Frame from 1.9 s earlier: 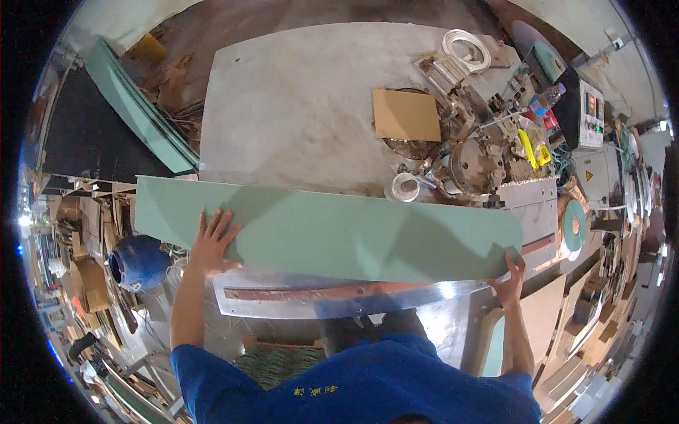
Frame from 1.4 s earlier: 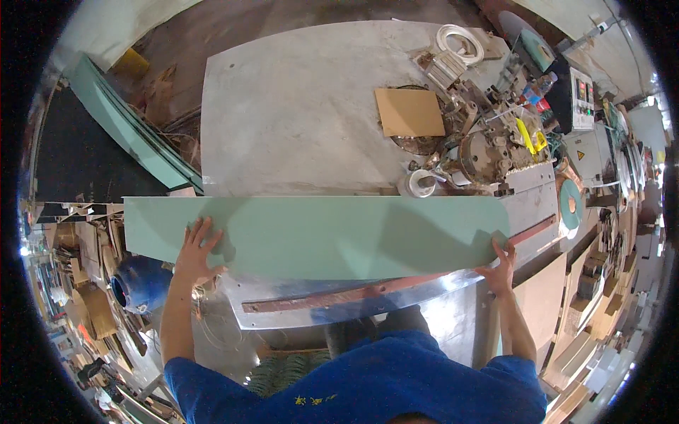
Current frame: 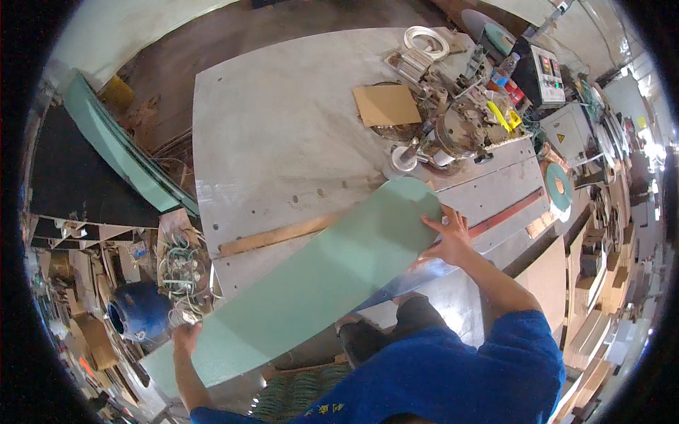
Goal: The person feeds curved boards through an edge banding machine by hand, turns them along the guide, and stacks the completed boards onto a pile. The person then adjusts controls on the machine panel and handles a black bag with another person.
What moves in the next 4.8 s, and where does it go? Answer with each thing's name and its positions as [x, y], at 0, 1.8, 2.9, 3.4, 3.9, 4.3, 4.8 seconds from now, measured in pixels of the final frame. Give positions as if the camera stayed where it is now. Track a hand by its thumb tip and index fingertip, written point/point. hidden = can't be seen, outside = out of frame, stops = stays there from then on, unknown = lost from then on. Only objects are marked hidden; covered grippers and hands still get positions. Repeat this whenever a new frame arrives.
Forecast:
long green board with rounded end: [308, 291] [494, 247] [457, 208] [427, 212] [408, 214] [383, 213] [352, 215]
left hand: [200, 325]/[191, 330] [515, 271]/[515, 275] [481, 242]/[477, 224] [464, 243]/[453, 223] [436, 253]/[423, 231] [414, 253]/[400, 232] [380, 263]/[366, 241]
right hand: [425, 256]/[426, 219] [574, 228]/[569, 228] [551, 183]/[553, 179] [543, 180]/[546, 176] [536, 177]/[539, 171] [526, 176]/[528, 171] [516, 181]/[517, 180]

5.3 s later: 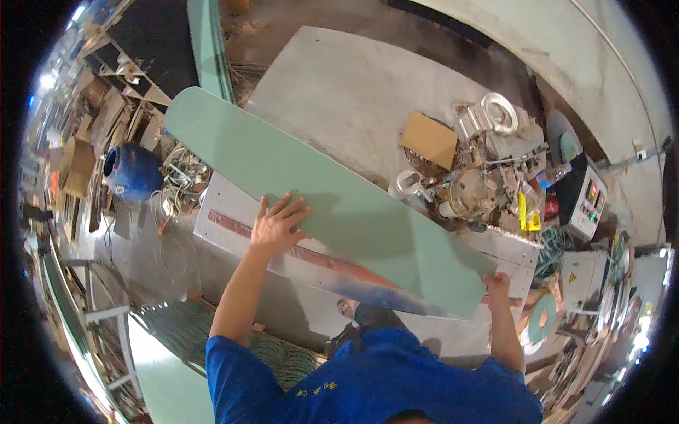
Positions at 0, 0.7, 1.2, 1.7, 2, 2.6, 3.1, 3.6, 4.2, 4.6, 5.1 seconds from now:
long green board with rounded end: [329, 204] [297, 197] [282, 184] [268, 172] [259, 170] [223, 182] [190, 276] [177, 376] [197, 419] outside outside
left hand: [304, 236]/[307, 210] [258, 205]/[265, 184] [239, 179]/[245, 160] [198, 130]/[213, 134] [188, 131]/[200, 133] [148, 183]/[160, 182] [138, 342]/[143, 329] outside/[211, 411] outside outside outside
right hand: [485, 277]/[492, 276] [451, 271]/[462, 271] [426, 256]/[439, 255] [399, 236]/[415, 236] [386, 229]/[402, 230] [359, 186]/[375, 176] [336, 121]/[343, 101] [115, 184]/[93, 189] [70, 269]/[69, 267] [98, 340]/[95, 331] outside

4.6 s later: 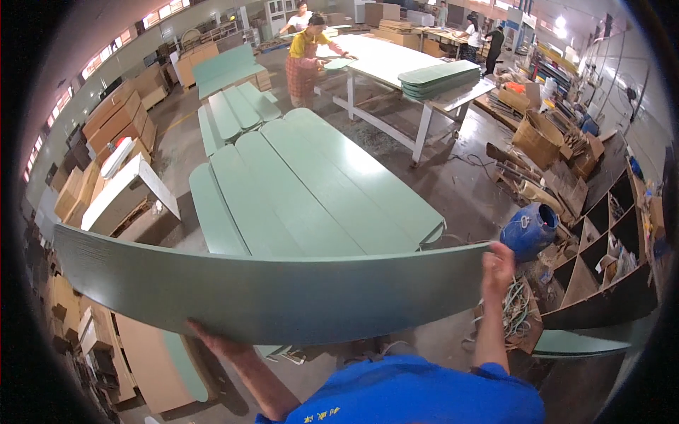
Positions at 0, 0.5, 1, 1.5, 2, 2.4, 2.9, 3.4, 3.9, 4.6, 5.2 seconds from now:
long green board with rounded end: [271, 299] [247, 340] [284, 356] [282, 262] [234, 274] [215, 252] [220, 247] [219, 251] [227, 262] stops
left hand: [189, 322]/[196, 299] [260, 367]/[250, 345] [207, 387]/[179, 365] [246, 379]/[237, 388] [257, 414]/[246, 417] [254, 366]/[252, 372] [261, 344]/[264, 353] [268, 345]/[270, 356] [263, 354]/[264, 361] [296, 369]/[296, 375] [307, 338]/[306, 345]
right hand: [489, 255]/[492, 245] [308, 327]/[288, 290] [298, 356]/[270, 329] [326, 274]/[328, 265] [250, 293]/[261, 297] [227, 247]/[235, 245] [233, 244]/[239, 240] [285, 286]/[290, 277] [337, 336]/[346, 330] [392, 374]/[396, 373] [398, 385]/[400, 385]

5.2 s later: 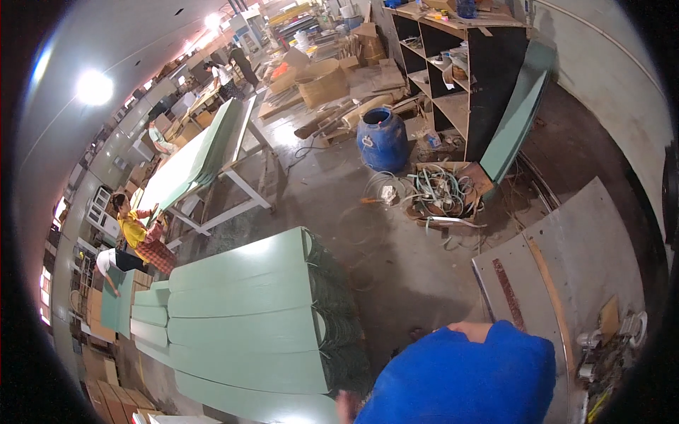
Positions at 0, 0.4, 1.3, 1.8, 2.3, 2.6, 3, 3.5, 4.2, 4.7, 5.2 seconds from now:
left hand: [343, 388]/[351, 392] [298, 281]/[283, 261] [308, 410]/[278, 397] [327, 337]/[317, 332] [390, 418]/[387, 417] [380, 419]/[373, 409] [365, 402]/[368, 400] [364, 362]/[367, 360] [380, 298]/[382, 299] [387, 242]/[388, 243] [401, 215]/[401, 215]
right hand: [439, 335]/[443, 331] [455, 323]/[458, 320] [456, 319]/[459, 317] [447, 327]/[447, 328] [458, 336]/[454, 337] [447, 350]/[448, 346] [406, 373]/[407, 365] [392, 344]/[389, 341] [408, 295]/[406, 297] [403, 248]/[401, 252] [424, 239]/[422, 240]

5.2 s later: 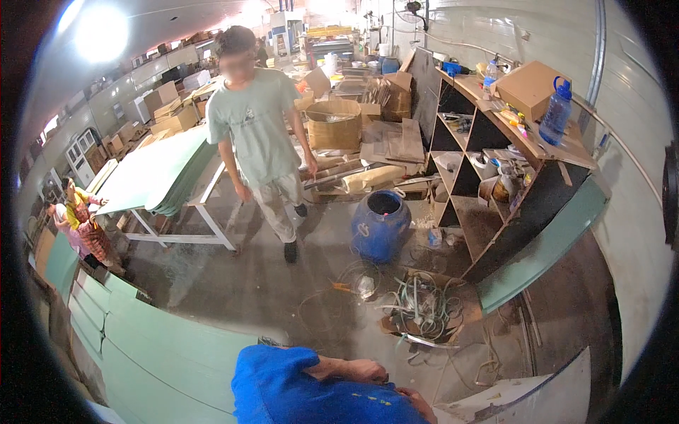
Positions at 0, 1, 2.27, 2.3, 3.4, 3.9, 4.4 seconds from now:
black waist bag: hidden [414, 377] outside outside outside outside outside
left hand: [379, 382]/[379, 379] [409, 374]/[407, 370] [444, 327]/[435, 327] [444, 327]/[435, 328] outside outside outside/[474, 423]
right hand: [395, 398]/[391, 393] [419, 394]/[414, 389] unknown

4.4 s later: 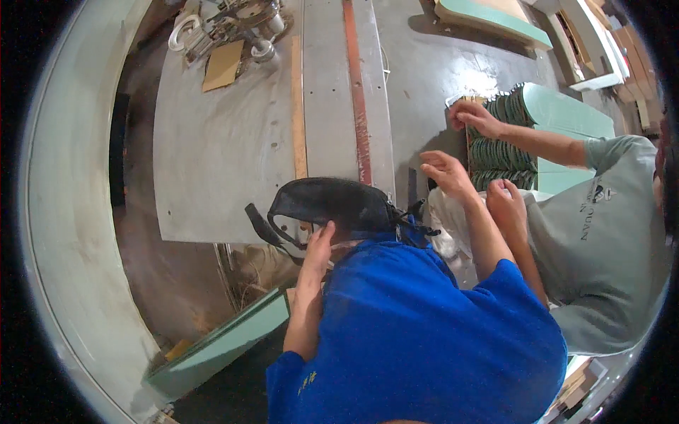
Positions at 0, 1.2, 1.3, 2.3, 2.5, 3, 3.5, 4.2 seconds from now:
black waist bag: [334, 206] [354, 189] [354, 189] [353, 179] [351, 178] [346, 189] [354, 196] [354, 190]
left hand: [329, 222]/[337, 224] [348, 236]/[345, 226] [344, 235]/[339, 224] [320, 193]/[334, 185] [325, 199]/[340, 191] [309, 230]/[324, 220] [308, 231]/[324, 220] [323, 265]/[333, 256]
right hand: [425, 167]/[424, 156] [412, 176]/[405, 175] [415, 165]/[406, 167] [385, 197]/[378, 176] [391, 190]/[378, 173] [378, 204]/[370, 182] [382, 181]/[365, 188] [375, 168]/[370, 155]

